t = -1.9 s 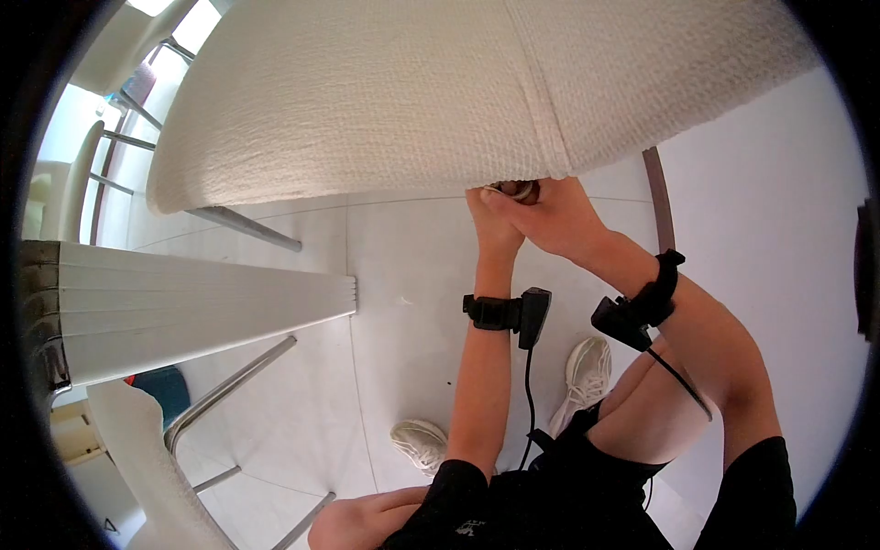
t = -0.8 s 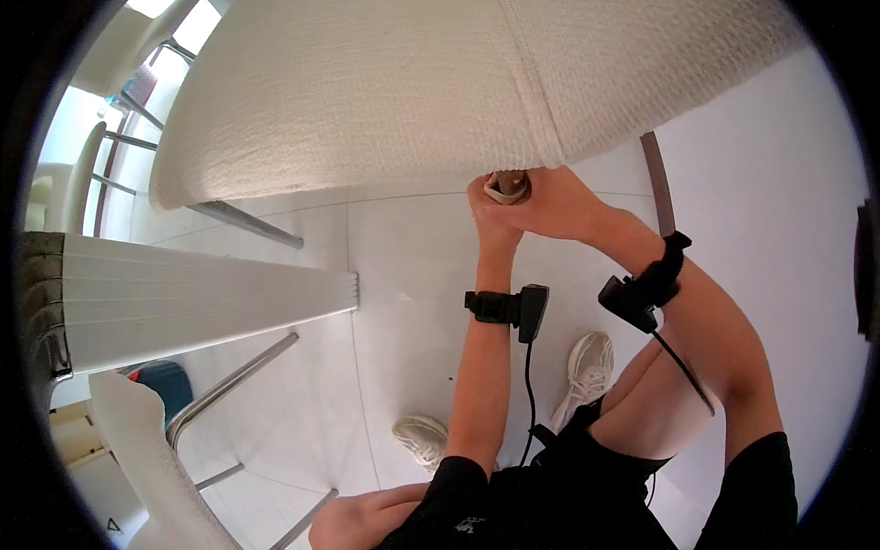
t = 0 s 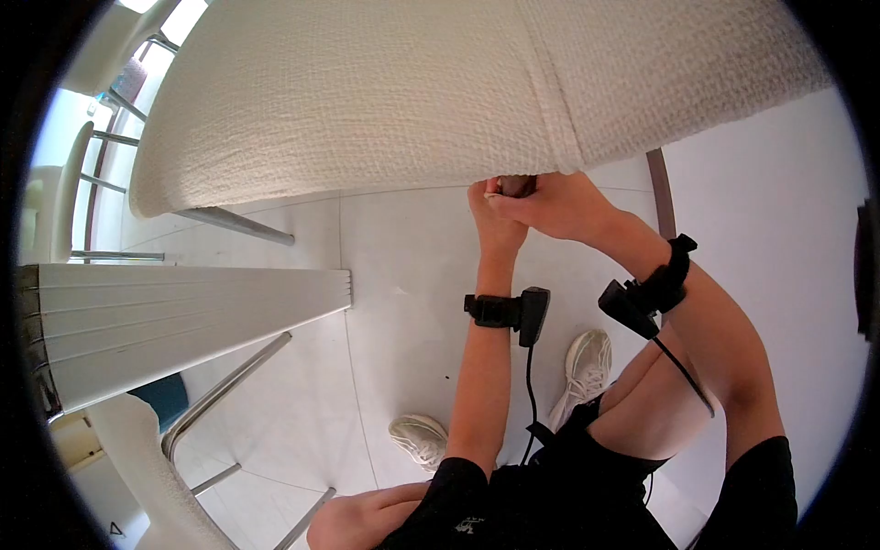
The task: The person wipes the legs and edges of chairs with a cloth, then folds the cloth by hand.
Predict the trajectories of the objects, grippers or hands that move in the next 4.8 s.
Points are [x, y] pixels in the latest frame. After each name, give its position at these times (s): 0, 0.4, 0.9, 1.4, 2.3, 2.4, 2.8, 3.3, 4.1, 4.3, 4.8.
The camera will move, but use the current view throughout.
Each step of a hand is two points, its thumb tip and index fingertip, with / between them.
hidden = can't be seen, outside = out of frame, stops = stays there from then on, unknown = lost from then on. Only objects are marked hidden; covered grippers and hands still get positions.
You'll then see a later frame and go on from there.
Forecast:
beige cleaning cloth: [495, 191] [491, 192] [512, 208] stops
left hand: [518, 171]/[510, 195] [496, 198]/[487, 174] [483, 201]/[482, 184] [480, 190]/[488, 181] [484, 190]/[490, 184] stops
right hand: [496, 201]/[495, 181] [499, 209]/[496, 192] [519, 211]/[524, 187] [528, 204]/[546, 189] [538, 195]/[546, 194] [537, 195]/[547, 194] [535, 196]/[548, 195] [534, 198]/[544, 196] [542, 197]/[538, 187] [540, 197]/[536, 188] [544, 188]/[536, 178]

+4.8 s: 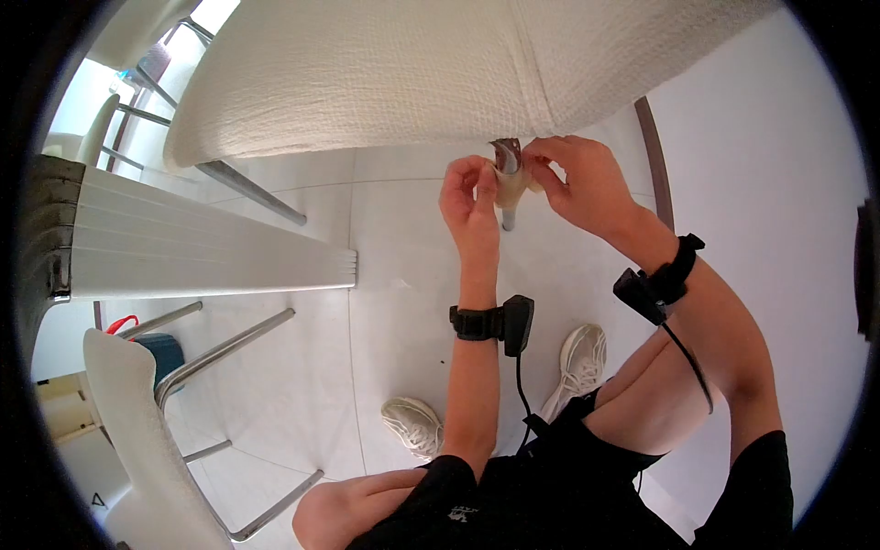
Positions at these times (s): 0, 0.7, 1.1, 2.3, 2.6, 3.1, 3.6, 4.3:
beige cleaning cloth: [510, 188] [507, 166] [505, 162] [511, 167] [513, 169] [516, 180] [514, 190] [517, 198]
left hand: [488, 168]/[487, 163] [477, 139]/[473, 118] [479, 139]/[471, 116] [485, 150]/[475, 129] [483, 153]/[478, 135] [493, 170]/[490, 164] [496, 185]/[496, 181] [502, 189]/[503, 190]
right hand: [539, 165]/[532, 157] [526, 146]/[527, 125] [527, 143]/[528, 115] [531, 150]/[531, 134] [532, 154]/[533, 138] [533, 170]/[539, 160] [531, 178]/[531, 162] [531, 186]/[530, 173]

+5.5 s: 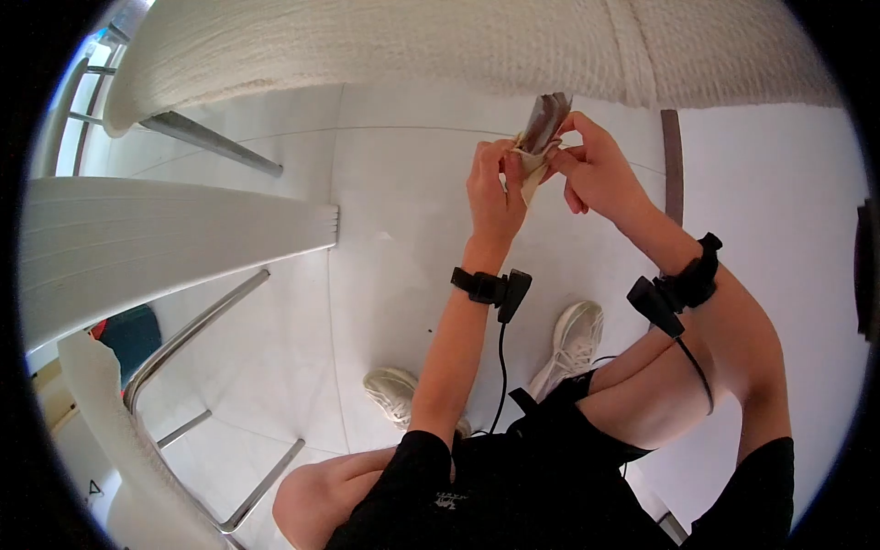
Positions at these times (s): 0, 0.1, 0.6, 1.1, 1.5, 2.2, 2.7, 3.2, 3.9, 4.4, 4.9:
left hand: [516, 155]/[507, 140] [523, 167]/[513, 144] [527, 169]/[516, 146] [514, 158]/[510, 147] [508, 157]/[509, 140] [534, 179]/[515, 143] [524, 172]/[512, 149] [520, 163]/[507, 151] [511, 158]/[511, 158] [506, 149]/[506, 156] [506, 153]/[505, 158]
right hand: [553, 153]/[552, 141] [552, 151]/[552, 139] [555, 143]/[555, 140] [555, 146]/[555, 136] [550, 189]/[557, 153] [548, 167]/[560, 143] [551, 166]/[560, 144] [548, 143]/[547, 147] [553, 142]/[552, 144] [549, 146]/[551, 147] [546, 151]/[548, 151]

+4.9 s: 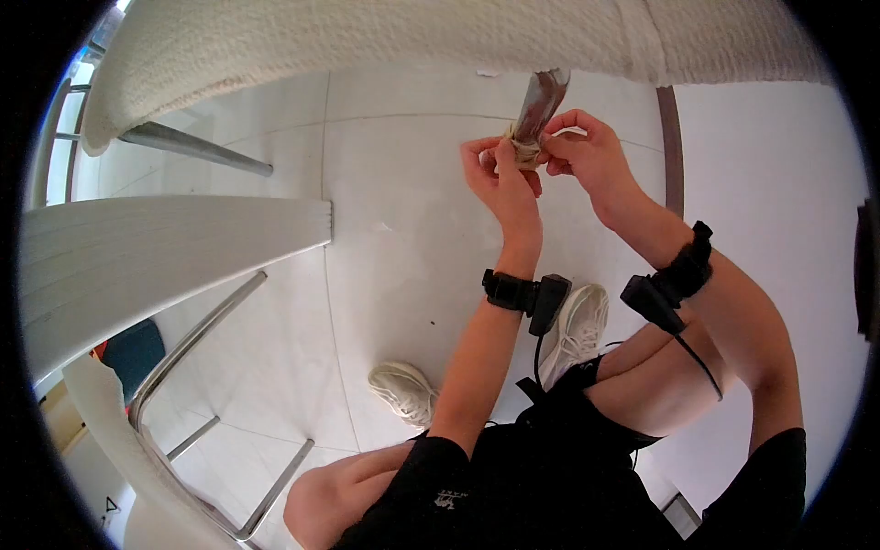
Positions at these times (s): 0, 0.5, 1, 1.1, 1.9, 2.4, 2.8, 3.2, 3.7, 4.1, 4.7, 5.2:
beige cleaning cloth: [525, 153] [522, 166] [520, 171] [520, 168] [550, 88] [551, 101] [543, 100] [548, 93] [553, 104] [559, 112] [520, 161] [516, 162]
left hand: [501, 139]/[501, 144] [501, 153]/[501, 157] [505, 157]/[500, 160] [505, 157]/[500, 160] [508, 57]/[512, 72] [510, 63]/[504, 81] [502, 57]/[500, 60] [513, 62]/[491, 35] [503, 65]/[506, 58] [509, 73]/[504, 68] [499, 150]/[500, 149] [498, 157]/[506, 152]
right hand: [544, 135]/[546, 134] [536, 151]/[541, 151] [534, 155]/[531, 159] [533, 150]/[535, 157] [596, 34]/[579, 44] [582, 62]/[579, 76] [567, 94]/[582, 80] [561, 93]/[585, 78] [573, 92]/[591, 73] [579, 88]/[591, 79] [542, 155]/[544, 149] [514, 165]/[531, 165]

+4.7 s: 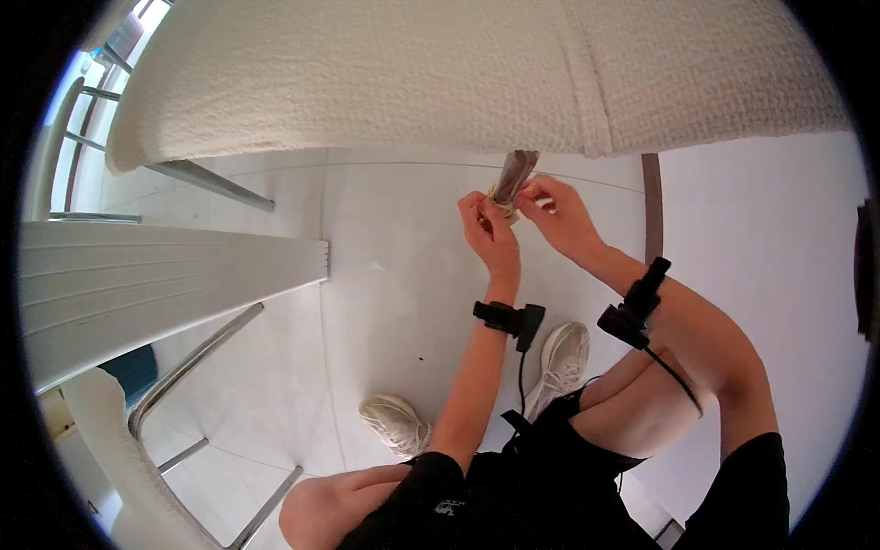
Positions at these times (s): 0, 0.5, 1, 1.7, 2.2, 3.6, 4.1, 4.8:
left hand: [484, 198]/[485, 196] [485, 203]/[492, 198] [508, 232]/[501, 223] [480, 210]/[484, 215] [459, 221]/[465, 228] unknown
right hand: [523, 202]/[525, 197] [498, 211]/[513, 211] [496, 234]/[516, 230] [511, 271]/[507, 249] unknown

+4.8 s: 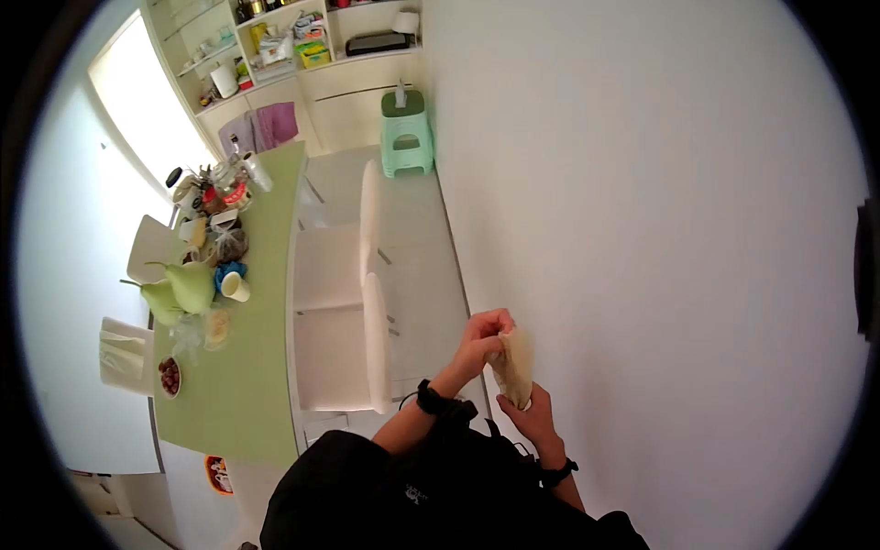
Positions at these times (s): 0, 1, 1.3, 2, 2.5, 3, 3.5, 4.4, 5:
beige cleaning cloth: [514, 366] [418, 124] [391, 107] [388, 63] [369, 52] [312, 46] [300, 50] [295, 25] [254, 47]
left hand: [502, 348]/[503, 338] [404, 125]/[402, 124] [384, 123]/[386, 127] [380, 70]/[379, 74] [349, 58]/[350, 60] [299, 49]/[299, 51] [295, 54]/[293, 56] [288, 19]/[289, 20] [248, 47]/[247, 47]
right hand: [500, 400]/[506, 384] [432, 119]/[433, 123] [393, 90]/[393, 93] [392, 56]/[389, 59] [380, 46]/[379, 48] [330, 40]/[330, 40] [305, 43]/[303, 44] [300, 32]/[300, 31] [262, 45]/[262, 46]

